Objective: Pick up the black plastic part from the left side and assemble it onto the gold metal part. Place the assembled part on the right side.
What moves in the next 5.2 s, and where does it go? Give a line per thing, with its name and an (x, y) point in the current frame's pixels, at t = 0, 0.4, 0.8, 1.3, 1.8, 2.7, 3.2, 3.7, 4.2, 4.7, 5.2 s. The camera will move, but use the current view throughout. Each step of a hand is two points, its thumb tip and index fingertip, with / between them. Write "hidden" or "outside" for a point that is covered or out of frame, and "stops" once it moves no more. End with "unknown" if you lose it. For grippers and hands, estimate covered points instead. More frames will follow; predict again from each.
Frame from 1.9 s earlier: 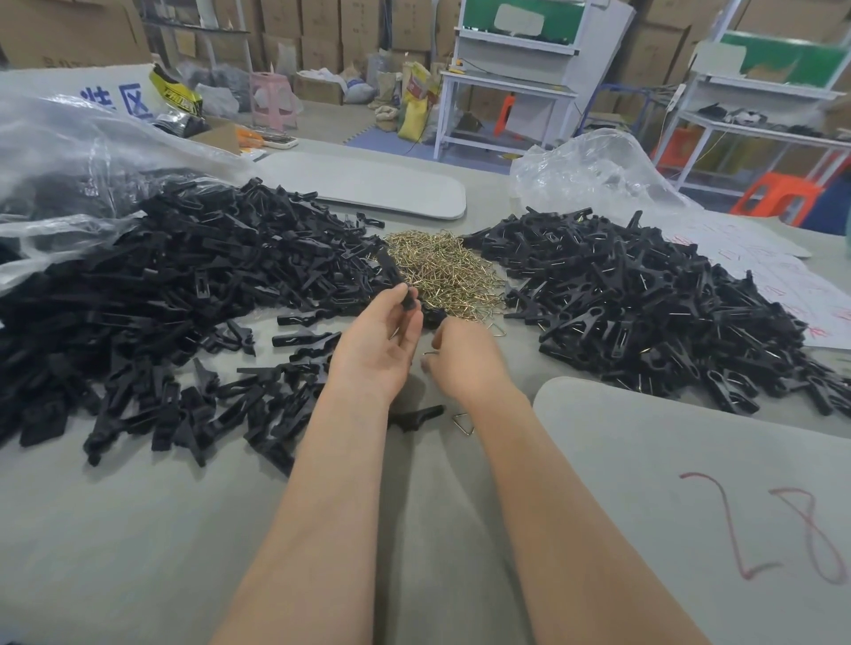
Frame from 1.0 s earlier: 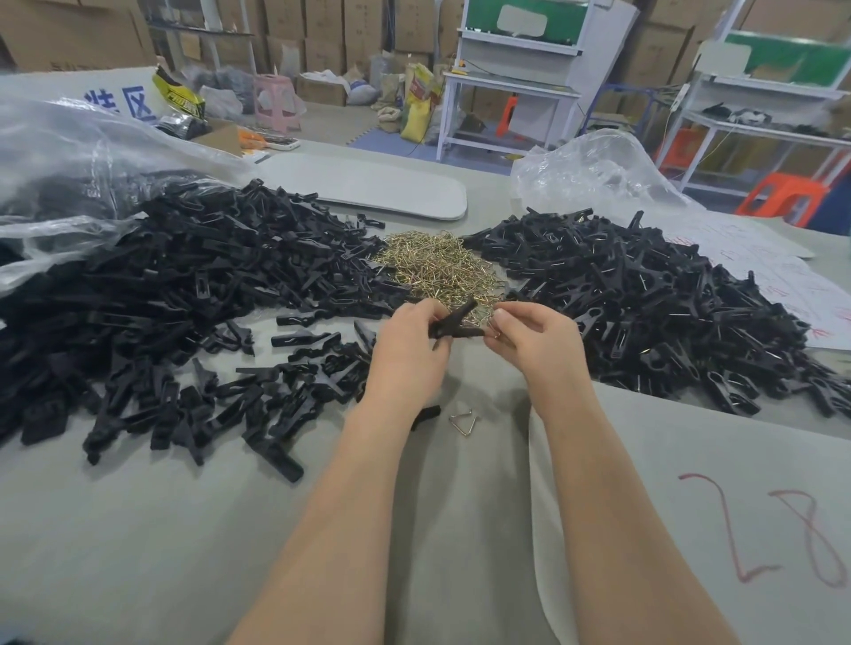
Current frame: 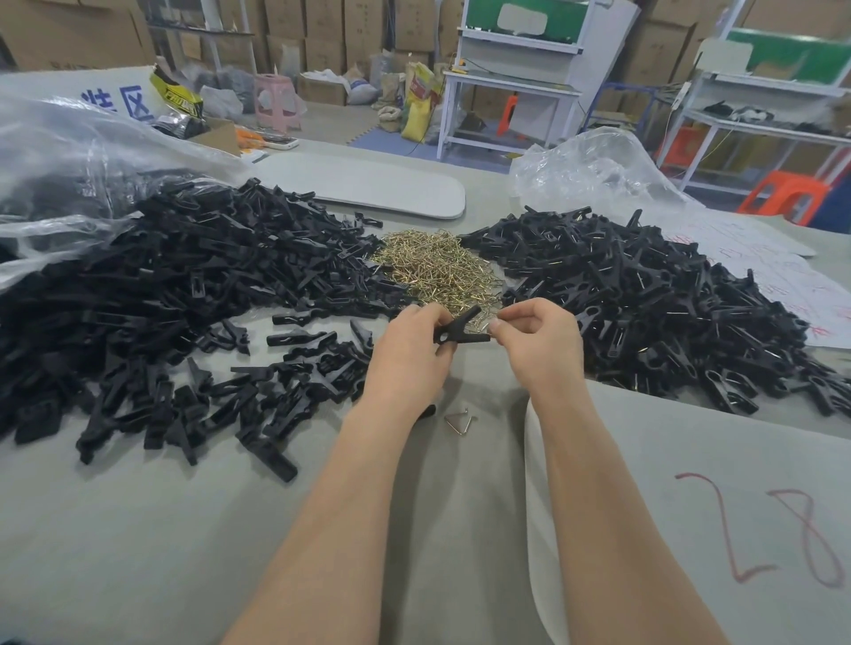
black plastic clip: (459, 328) (461, 330) (489, 324) (494, 317) (493, 319) (486, 333) (486, 330) (487, 333) (498, 329) (498, 330) (472, 343)
gold metal spring: (487, 323) (475, 326) (504, 319) (508, 308) (507, 311) (501, 325) (499, 323) (499, 329) hidden hidden hidden
left hand: (451, 336)/(454, 323) (456, 340)/(457, 329) (482, 338)/(484, 313) (489, 331)/(491, 309) (490, 334)/(490, 315) (496, 349)/(470, 342) (495, 348)/(486, 321) (488, 343)/(485, 332) (496, 346)/(495, 330) (497, 345)/(495, 329) (475, 352)/(461, 341)
right hand: (488, 317)/(496, 316) (479, 321)/(486, 317) (505, 308)/(480, 322) (508, 293)/(461, 326) (506, 289)/(457, 329) (506, 308)/(500, 330) (505, 306)/(500, 329) (504, 309)/(497, 330) (510, 306)/(465, 340) (504, 300)/(454, 339) (469, 318)/(459, 344)

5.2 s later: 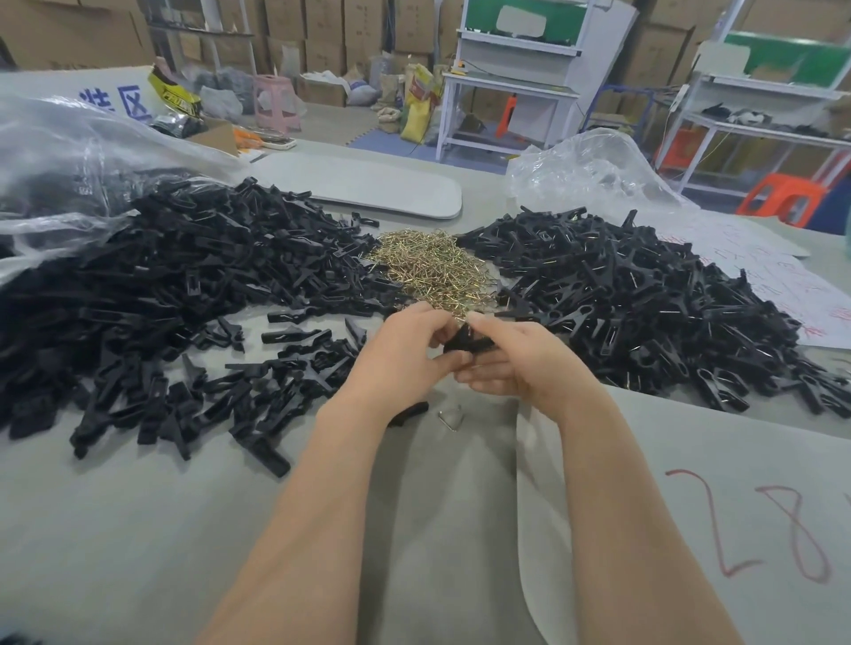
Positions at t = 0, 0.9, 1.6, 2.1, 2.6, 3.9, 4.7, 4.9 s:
black plastic clip: (465, 340) (372, 283) (417, 292) (435, 304) (445, 324) (485, 326) hidden hidden
gold metal spring: hidden hidden (462, 313) (472, 328) (489, 313) hidden hidden hidden
left hand: (468, 349)/(454, 339) (359, 261)/(366, 277) (434, 298)/(425, 300) (445, 316)/(437, 313) (441, 335)/(445, 317) (494, 338)/(501, 312) (295, 290)/(297, 271) (301, 289)/(303, 269)
right hand: (462, 316)/(453, 341) (483, 321)/(468, 305) (477, 297)/(472, 300) (487, 328)/(478, 318) (497, 311)/(495, 299) (485, 304)/(445, 336) (397, 308)/(403, 290) (355, 332)/(365, 331)

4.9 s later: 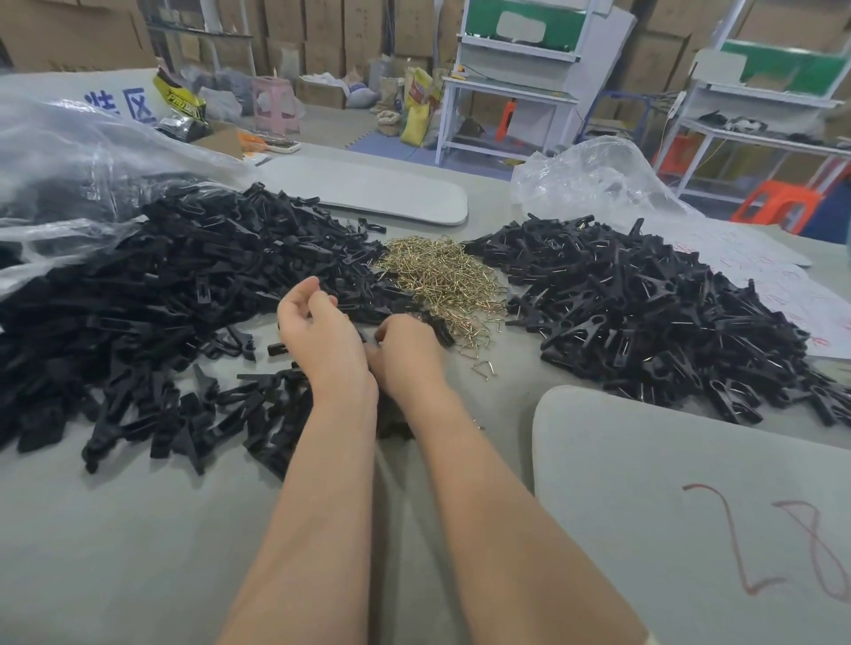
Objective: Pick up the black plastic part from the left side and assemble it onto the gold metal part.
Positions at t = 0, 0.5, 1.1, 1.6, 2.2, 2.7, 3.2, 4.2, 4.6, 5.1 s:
black plastic clip: hidden (431, 308) (453, 283) (457, 311) (459, 312) (459, 312) (433, 294) (416, 282) (460, 311) (467, 329)
gold metal spring: hidden hidden hidden hidden hidden hidden (494, 313) (476, 330) (491, 323) (506, 312)
left hand: (316, 298)/(318, 278) (430, 312)/(437, 293) (419, 299)/(420, 293) (449, 315)/(450, 307) (454, 317)/(452, 303) (453, 316)/(460, 307) (425, 290)/(424, 290) (417, 296)/(419, 299) (456, 324)/(450, 316) (464, 342)/(463, 327)
right hand: (366, 341)/(376, 339) (441, 283)/(439, 294) (454, 298)/(460, 284) (464, 317)/(466, 315) (476, 321)/(472, 308) (476, 321)/(468, 308) (495, 322)/(501, 309) (486, 328)/(475, 314) (500, 320)/(499, 314) (516, 311)/(516, 306)

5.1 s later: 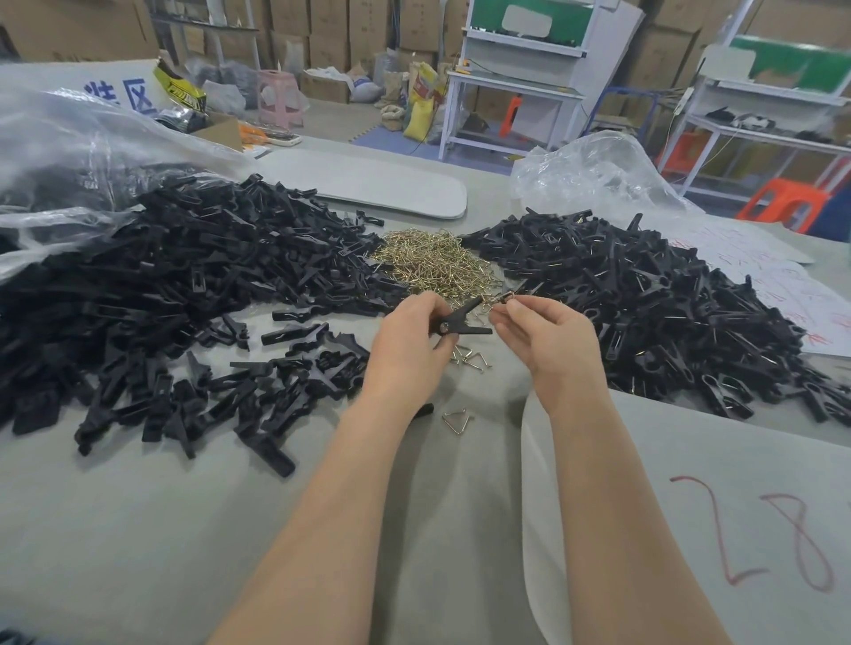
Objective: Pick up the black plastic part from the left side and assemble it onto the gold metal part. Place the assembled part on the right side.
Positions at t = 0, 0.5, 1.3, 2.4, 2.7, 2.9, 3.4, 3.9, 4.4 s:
black plastic clip: (459, 321) (463, 319) (495, 320) (466, 351) hidden hidden hidden hidden hidden
black plastic clip half: hidden hidden hidden hidden hidden hidden (378, 355) (407, 300) (409, 299)
gold metal spring: (497, 303) (488, 315) (509, 316) hidden hidden hidden hidden hidden hidden
left hand: (455, 333)/(454, 318) (455, 329)/(456, 312) (485, 336)/(489, 314) (484, 362)/(480, 344) (362, 241)/(355, 228) (268, 267)/(287, 251) (277, 274)/(289, 258) (399, 277)/(409, 297) (374, 281)/(378, 271)
right hand: (507, 303)/(507, 298) (488, 308)/(489, 313) (517, 290)/(451, 324) (470, 331)/(466, 334) (529, 257)/(617, 236) (363, 354)/(356, 307) (355, 366)/(362, 350) (399, 307)/(415, 291) (412, 306)/(422, 301)

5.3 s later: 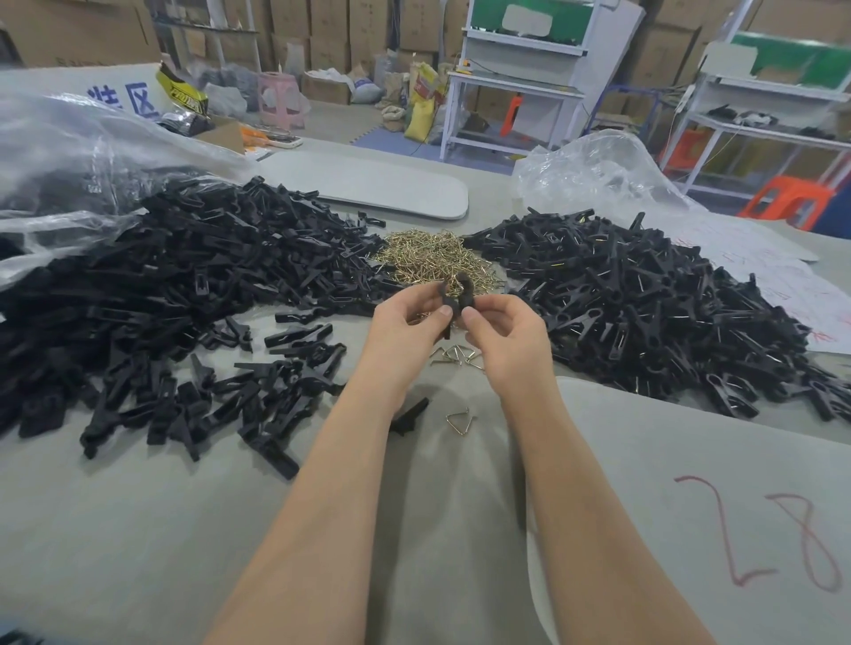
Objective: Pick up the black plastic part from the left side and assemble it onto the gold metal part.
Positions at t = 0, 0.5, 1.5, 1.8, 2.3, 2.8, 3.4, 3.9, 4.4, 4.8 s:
black plastic clip: (443, 303) (448, 300) (381, 268) (376, 271) (439, 300) (452, 300) (452, 302) (456, 302) (407, 274) (398, 276)
black plastic clip half: (410, 418) (410, 418) (410, 418) (406, 419) (473, 292) (467, 302) (462, 301) (463, 301) (413, 274) (403, 276)
black plastic clip half: (464, 295) (462, 300) (405, 334) (413, 354) stops
left hand: (445, 312)/(448, 285) (448, 314)/(459, 292) (388, 272)/(393, 260) (379, 273)/(381, 263) (440, 305)/(449, 292) (447, 309)/(455, 293) (449, 308)/(456, 291) (455, 306)/(461, 287) (395, 274)/(406, 277) (392, 281)/(399, 288)
right hand: (464, 310)/(470, 301) (470, 310)/(464, 294) (396, 347)/(402, 331) (403, 432)/(400, 408) (482, 297)/(471, 278) (479, 312)/(461, 283) (473, 307)/(461, 292) (475, 304)/(463, 294) (466, 338)/(466, 316) (451, 353)/(444, 341)

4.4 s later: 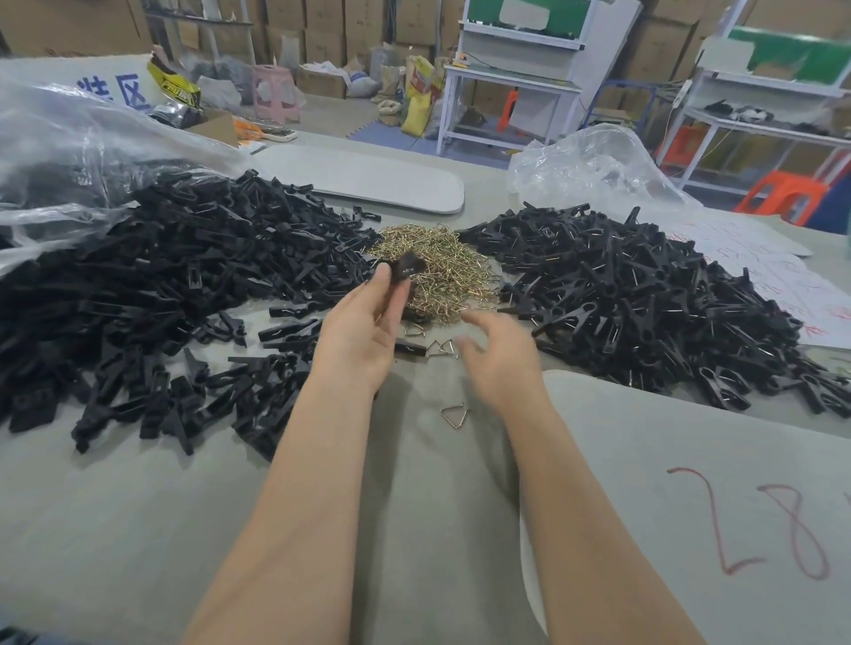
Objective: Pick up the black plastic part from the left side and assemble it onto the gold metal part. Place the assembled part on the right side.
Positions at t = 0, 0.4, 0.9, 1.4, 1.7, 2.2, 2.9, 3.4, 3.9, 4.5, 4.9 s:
black plastic clip: (402, 267) (393, 270) (413, 270) (450, 308) (464, 319) (478, 317) (476, 321) (460, 319) (488, 306) (490, 314) (479, 313)
black plastic clip half: (407, 267) (397, 270) (417, 272) (453, 312) (466, 324) (479, 323) (477, 325) (461, 324) (490, 313) (493, 321) (480, 318)
gold metal spring: (444, 348) (444, 350) (461, 316) (490, 303) (495, 306) (495, 312) (493, 313) (474, 312) (499, 301) (495, 306) (492, 310)
left hand: (389, 268)/(400, 271) (386, 275)/(393, 282) (413, 277)/(424, 287) (451, 323)/(446, 313) (458, 331)/(461, 313) (471, 331)/(472, 311) (472, 333)/(473, 310) (459, 329)/(458, 318) (480, 326)/(481, 303) (489, 332)/(497, 301) (479, 331)/(484, 307)
right hand: (461, 332)/(461, 310) (446, 347)/(439, 336) (469, 316)/(460, 312) (496, 304)/(488, 300) (490, 302)/(497, 306) (492, 311)/(497, 326) (487, 316)/(491, 319) (486, 307)/(480, 309) (502, 288)/(456, 319) (504, 299)/(461, 310) (494, 283)/(466, 318)

